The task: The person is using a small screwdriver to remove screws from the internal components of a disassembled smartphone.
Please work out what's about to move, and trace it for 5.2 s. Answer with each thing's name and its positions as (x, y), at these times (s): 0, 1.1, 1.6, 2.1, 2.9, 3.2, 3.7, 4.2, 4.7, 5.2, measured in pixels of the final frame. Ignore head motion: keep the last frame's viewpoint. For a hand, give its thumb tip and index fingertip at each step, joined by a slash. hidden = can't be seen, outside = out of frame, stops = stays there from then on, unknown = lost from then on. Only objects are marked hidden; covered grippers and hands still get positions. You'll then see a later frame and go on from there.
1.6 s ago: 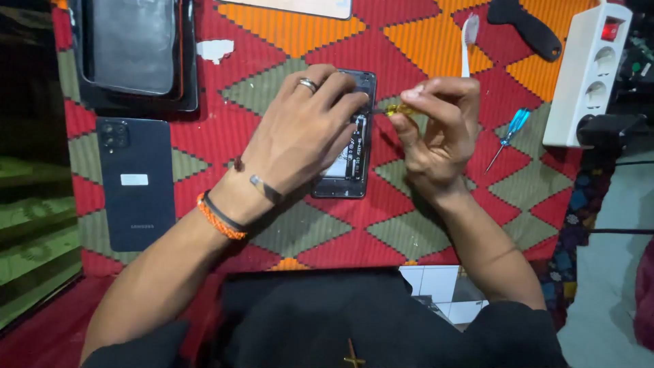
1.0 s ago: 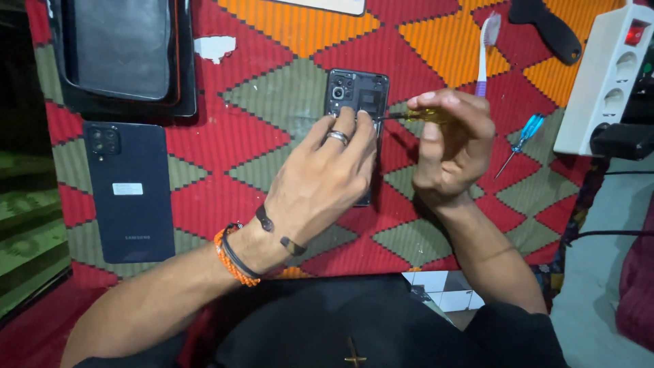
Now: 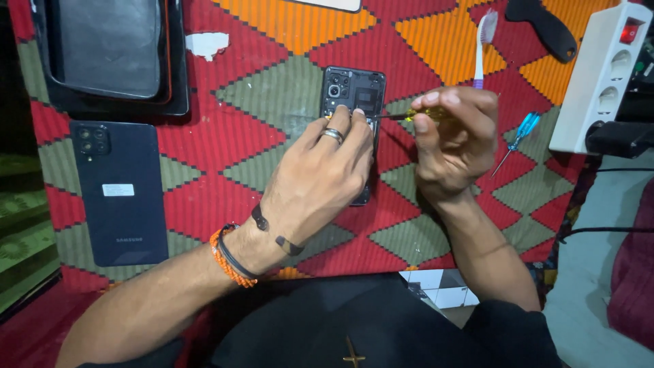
yellow-handled screwdriver: (421, 114) (431, 67) (427, 64) (433, 53) (433, 56) (428, 67) (498, 67) (580, 74) (588, 67) (579, 57)
left hand: (356, 141)/(365, 123) (356, 139)/(364, 120) (351, 136)/(357, 128) (354, 137)/(359, 124) (356, 137)/(359, 126) (369, 143)/(364, 126) (371, 144)/(366, 127) (372, 143)/(364, 128) (373, 151)/(365, 128) (371, 151)/(367, 128)
right hand: (427, 113)/(445, 99) (437, 61)/(460, 38) (419, 58)/(443, 40) (430, 50)/(465, 16) (424, 52)/(458, 23) (422, 68)/(437, 40) (519, 57)/(553, 31) (551, 62)/(550, 61) (578, 53)/(571, 47) (557, 42)/(577, 35)

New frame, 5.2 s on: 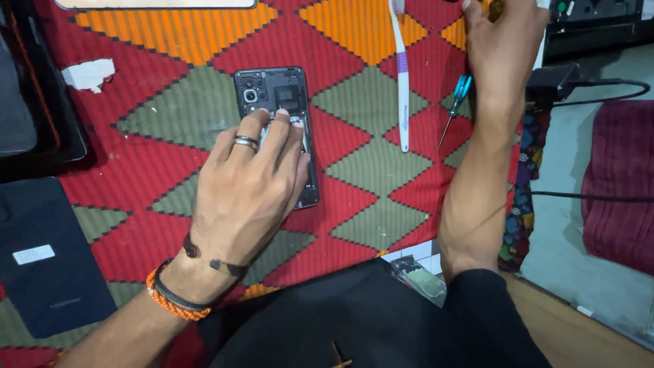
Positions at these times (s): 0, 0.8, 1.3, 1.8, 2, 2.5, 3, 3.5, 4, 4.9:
yellow-handled screwdriver: (495, 9) (375, 28) (403, 32) (379, 12) (375, 8) (382, 15) (360, 21) (399, 22) (351, 69) (339, 94)
left hand: (304, 149)/(293, 127) (295, 138)/(285, 134) (292, 140)/(285, 131) (285, 139)/(281, 134) (286, 139)/(280, 132) (289, 140)/(281, 128) (287, 139)/(280, 134) (294, 141)/(282, 135) (293, 141)/(287, 124) (291, 141)/(285, 127)
right hand: outside (330, 30)/(341, 25) (408, 12)/(393, 6) (350, 5)/(354, 5) outside/(360, 5) (349, 6)/(352, 2) (327, 12)/(332, 9) (388, 19)/(374, 2) (353, 67)/(341, 38) (332, 99)/(324, 70)

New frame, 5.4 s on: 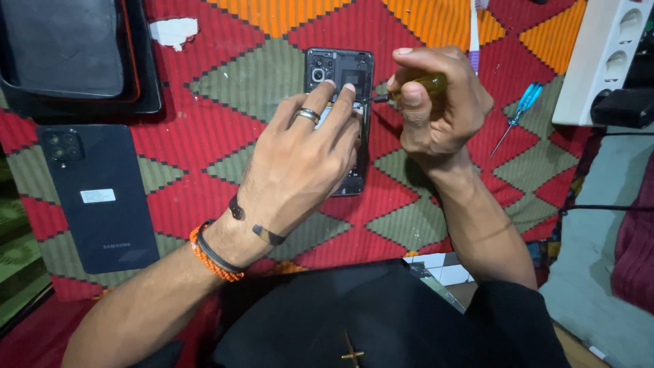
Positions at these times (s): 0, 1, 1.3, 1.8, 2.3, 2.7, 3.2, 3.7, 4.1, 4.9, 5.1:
yellow-handled screwdriver: (417, 87) (404, 96) (407, 94) (402, 89) (407, 91) (408, 86) (429, 45) (427, 41) (426, 39) (418, 30) (414, 36)
right hand: (411, 91)/(405, 60) (375, 104)/(432, 82) (422, 99)/(411, 81) (428, 94)/(412, 81) (400, 94)/(414, 71) (406, 89)/(417, 65) (434, 49)/(454, 17) (405, 46)/(440, 23) (404, 40)/(430, 19) (435, 41)/(445, 1) (410, 44)/(430, 4)

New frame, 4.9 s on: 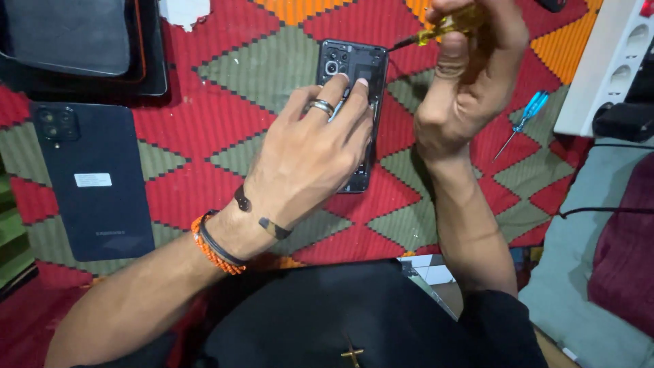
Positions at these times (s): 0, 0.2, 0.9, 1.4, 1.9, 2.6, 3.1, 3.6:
left hand: (358, 117)/(360, 104) (362, 120)/(361, 107) (366, 117)/(360, 110) (365, 119)/(362, 106) (366, 119)/(363, 108) (368, 119)/(363, 107) (373, 137)/(369, 93) (306, 68)/(300, 47)
right hand: (462, 39)/outside (436, 40)/outside (431, 35)/(471, 16) (467, 37)/outside (457, 43)/(474, 10) (457, 35)/(500, 11) (448, 32)/(479, 17) (465, 41)/(491, 10)

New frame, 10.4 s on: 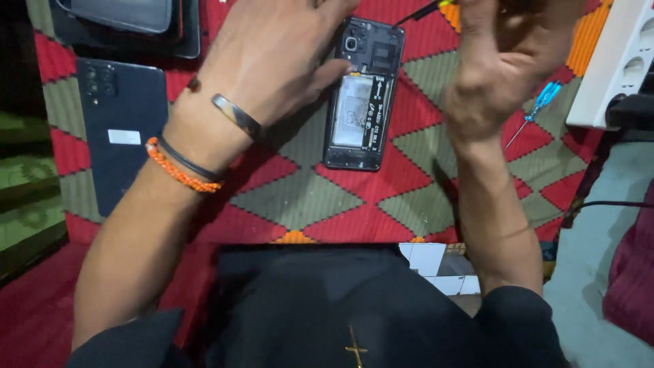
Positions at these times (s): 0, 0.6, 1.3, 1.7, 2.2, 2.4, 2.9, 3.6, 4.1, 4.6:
yellow-handled screwdriver: (446, 3) outside outside outside outside outside outside outside outside outside
left hand: (342, 55)/outside (342, 62)/(324, 12) (340, 60)/(321, 14) (340, 61)/(323, 14) (338, 64)/(322, 10) (339, 63)/(323, 9) (340, 63)/(322, 9) (385, 2)/(395, 4) (384, 8)/outside (383, 1)/outside

